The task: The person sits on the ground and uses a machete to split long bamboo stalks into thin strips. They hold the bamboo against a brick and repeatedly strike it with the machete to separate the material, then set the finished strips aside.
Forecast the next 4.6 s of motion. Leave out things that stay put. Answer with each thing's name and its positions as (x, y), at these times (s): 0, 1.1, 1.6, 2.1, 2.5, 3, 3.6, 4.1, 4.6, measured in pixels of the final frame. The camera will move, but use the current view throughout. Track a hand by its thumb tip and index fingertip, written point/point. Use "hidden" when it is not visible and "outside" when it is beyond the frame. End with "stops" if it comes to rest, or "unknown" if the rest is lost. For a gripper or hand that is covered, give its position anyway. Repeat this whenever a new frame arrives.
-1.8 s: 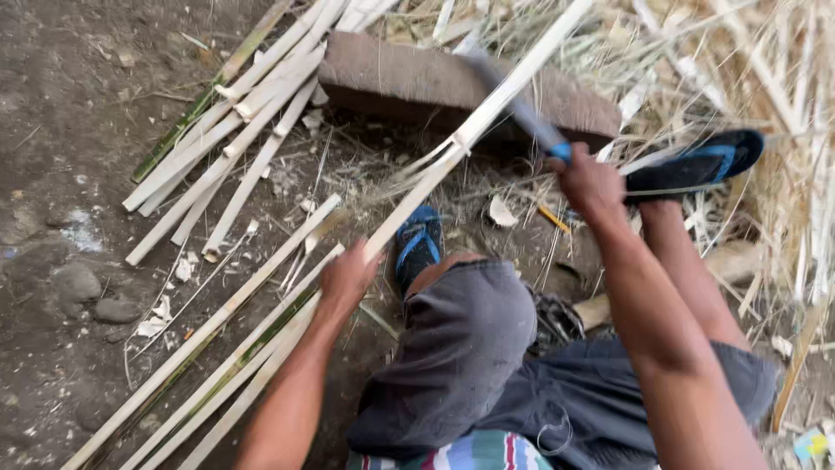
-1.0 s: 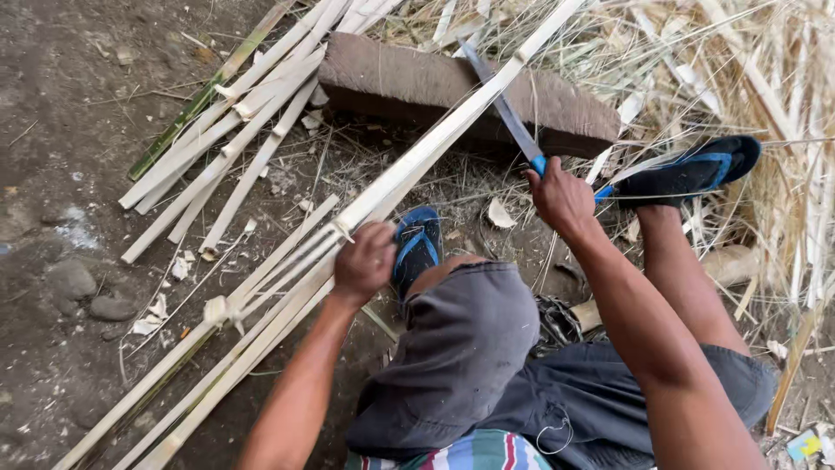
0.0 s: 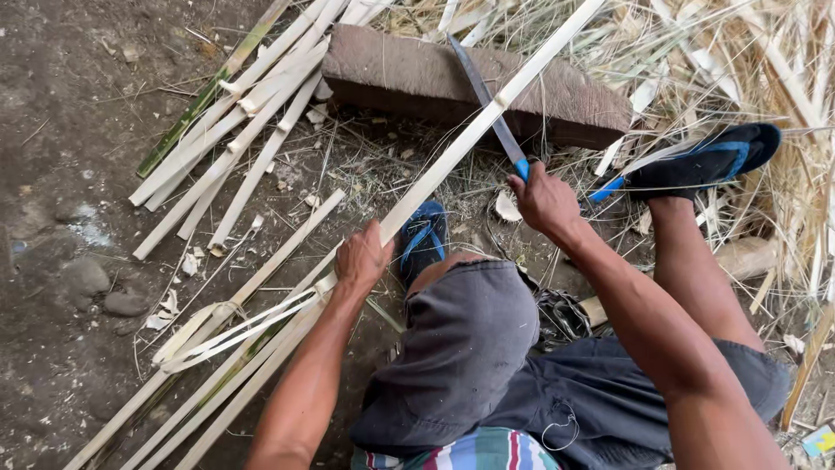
machete with blue handle: (494, 117) (546, 93) (528, 102) (491, 122) (457, 139) (522, 102) (538, 96) (535, 93) (509, 105)
long bamboo strip: (398, 215) (390, 227) (450, 159) (409, 204) (401, 211) (425, 188) (384, 247) (404, 228) (419, 202)
pale bamboo strip with frayed end: (411, 200) (413, 198) (463, 147) (421, 190) (413, 196) (437, 173) (422, 200) (449, 176) (436, 182)
left hand: (391, 242)/(375, 232) (382, 258)/(363, 246) (464, 159)/(447, 153) (403, 222)/(384, 215) (395, 229)/(379, 224) (425, 195)/(412, 182) (368, 257)/(363, 245) (469, 146)/(445, 142) (419, 209)/(418, 227)
right hand: (505, 182)/(527, 191) (558, 147)/(582, 149) (537, 166)/(557, 176) (522, 172)/(536, 179) (507, 184)/(521, 187) (545, 156)/(560, 165) (565, 145)/(590, 147) (552, 157)/(576, 162) (542, 151)/(569, 146)

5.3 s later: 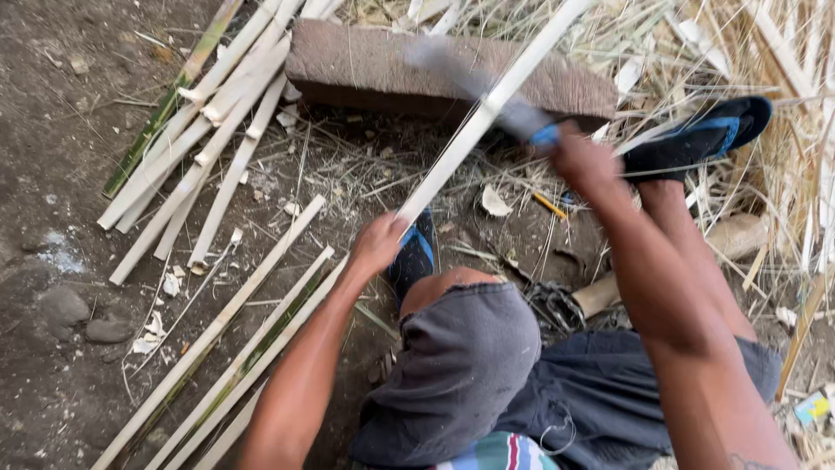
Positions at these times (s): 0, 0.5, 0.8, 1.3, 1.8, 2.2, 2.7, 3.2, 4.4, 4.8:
machete with blue handle: (496, 102) (418, 146) (537, 70) (609, 98) (624, 141) (667, 116) (550, 154) (585, 156) (575, 157) (568, 156)
long bamboo strip: (407, 213) (413, 208) (390, 245) (375, 212) (348, 223) stops
pale bamboo strip with frayed end: (424, 192) (444, 181) (428, 208) (459, 133) (498, 196) (544, 133) (506, 202) (514, 166) (648, 23) (648, 23)
left hand: (408, 215)/(410, 220) (422, 200)/(414, 210) (385, 246)/(382, 256) (382, 218)/(361, 197) (448, 215)/(434, 191) (488, 150)/(486, 142) (467, 179)/(472, 174) (452, 201)/(441, 191) (456, 168)/(452, 134) (441, 83)/(438, 63)
right hand: (531, 159)/(551, 158) (503, 175)/(523, 177) (559, 133)/(580, 139) (616, 160)/(622, 173) (587, 207)/(573, 213) (607, 228)/(593, 198) (555, 209)/(543, 225) (571, 215)/(551, 228) (563, 218)/(545, 234) (561, 221)/(546, 235)

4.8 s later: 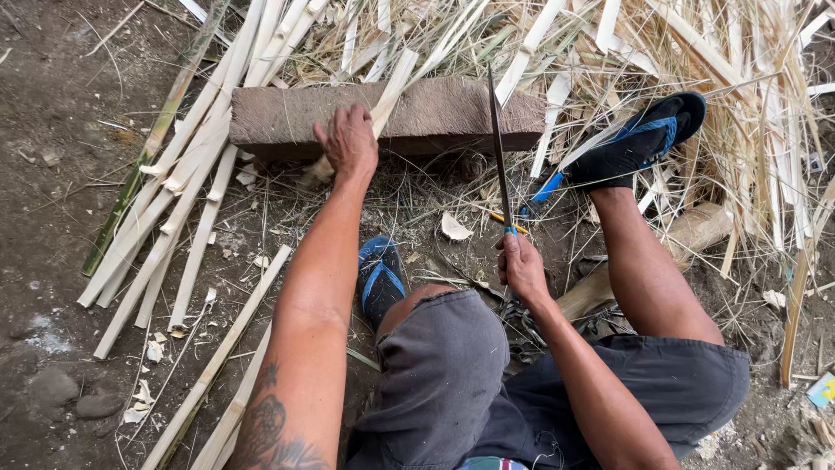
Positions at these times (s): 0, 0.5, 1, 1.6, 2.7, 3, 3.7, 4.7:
machete with blue handle: (501, 170) (490, 136) (482, 159) (495, 187) (353, 206) (352, 186) (498, 96) (372, 207)
long bamboo strip: (389, 98) (389, 98) (389, 98) (389, 98) (341, 244) (351, 235) (342, 266) (354, 243)
pale bamboo strip with frayed end: (441, 46) (432, 52) (478, 62) outside outside outside outside hidden
left hand: (372, 123)/(365, 106) (371, 132)/(367, 137) (408, 208)/(412, 208) (435, 175)/(432, 143) (337, 252)/(340, 255) (344, 245)/(346, 253) (335, 273)/(338, 280) (345, 256)/(339, 249)
right hand: (507, 234)/(498, 249) (504, 224)/(495, 233) (501, 206)/(504, 224) (500, 242)/(510, 254) (409, 237)/(435, 235) (407, 237)/(435, 233) (495, 140)/(524, 149) (421, 248)/(447, 243)

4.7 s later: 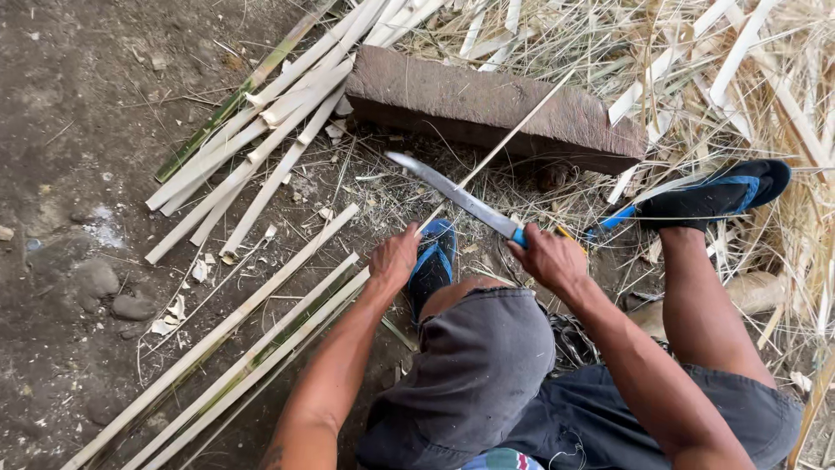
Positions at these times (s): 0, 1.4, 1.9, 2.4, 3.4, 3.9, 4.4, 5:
machete with blue handle: (463, 198) (470, 169) (514, 162) (441, 232) (510, 151) (480, 173) (508, 161) (468, 188)
long bamboo strip: (421, 228) (409, 233) (410, 232) (429, 215) (408, 219) (404, 218) (409, 222) (409, 224)
left hand: (418, 238)/(412, 229) (405, 239)/(401, 229) (409, 238)/(404, 230) (413, 229)/(408, 229) (404, 229)/(401, 235) (403, 225)/(395, 231) (404, 233)/(401, 229) (400, 241)/(398, 234)
right hand: (500, 252)/(525, 255) (522, 229)/(537, 233) (571, 199)/(597, 202) (506, 259)/(520, 264) (545, 210)/(560, 207) (507, 236)/(528, 242) (548, 225)/(567, 228) (530, 246)/(540, 245)

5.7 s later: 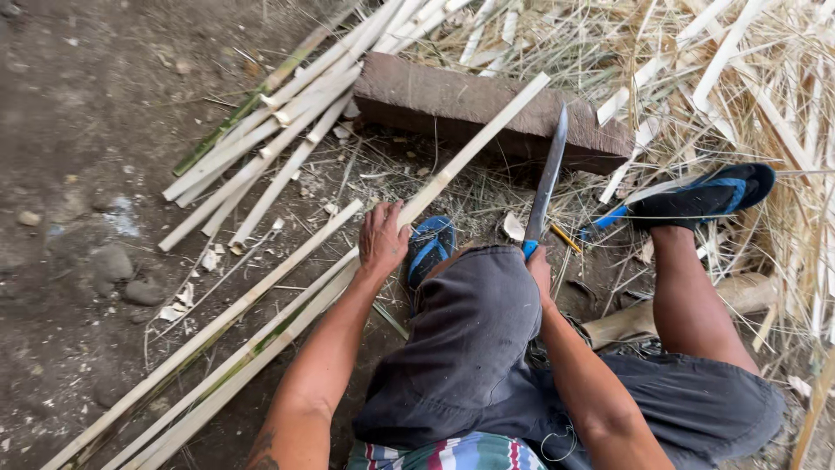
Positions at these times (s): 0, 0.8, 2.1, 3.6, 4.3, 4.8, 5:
machete with blue handle: (547, 183) (551, 204) stops
long bamboo strip: (391, 226) (353, 219) outside (760, 277) (720, 179) (525, 113) (497, 146)
left hand: (406, 227)/(398, 206) (310, 262)/(324, 245) (629, 253)/(635, 189) (690, 391)/(691, 385) (657, 270)/(655, 271) (469, 168)/(465, 169) (421, 226)/(420, 229)
right hand: (517, 249)/(533, 255) (377, 285)/(370, 250) (832, 108)/(818, 100) (746, 284)/(764, 281) (712, 240)/(684, 231) (550, 236)/(547, 243) (520, 248)/(530, 248)

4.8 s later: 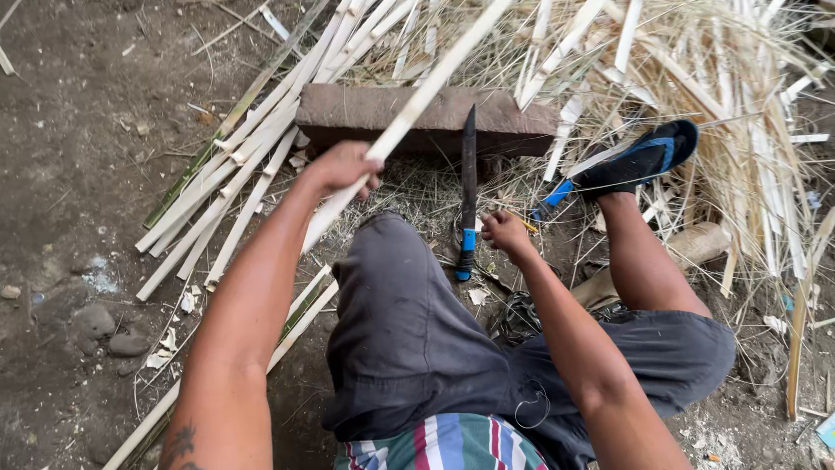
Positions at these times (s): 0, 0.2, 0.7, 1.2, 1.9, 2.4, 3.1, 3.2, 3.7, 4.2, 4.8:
machete with blue handle: (468, 193) (460, 179) (424, 139) (364, 160) (459, 86) (479, 85) (443, 105) (370, 159) (479, 114) (355, 207) (433, 141)
long bamboo strip: (417, 104) (410, 141) (401, 153) (401, 150) (392, 166) (389, 167) (398, 168) (398, 167) (391, 164) (389, 166) (385, 170)
left hand: (378, 164)/(378, 165) (354, 227)/(356, 231) (365, 218)/(373, 227) (360, 222)/(364, 230) (337, 246)/(337, 247) (331, 246)/(330, 244) (346, 249)/(342, 240) (348, 246)/(344, 239) (346, 249)/(337, 233) (351, 239)/(343, 243) (339, 252)/(342, 254)
right hand: (483, 216)/(484, 223) (461, 233)/(472, 231) (478, 204)/(487, 196) (437, 218)/(458, 221) (500, 144)/(524, 149) (511, 141)/(528, 160) (487, 158)/(511, 162) (458, 207)/(475, 210) (517, 150)/(535, 152) (443, 236)/(462, 233) (484, 198)/(504, 194)

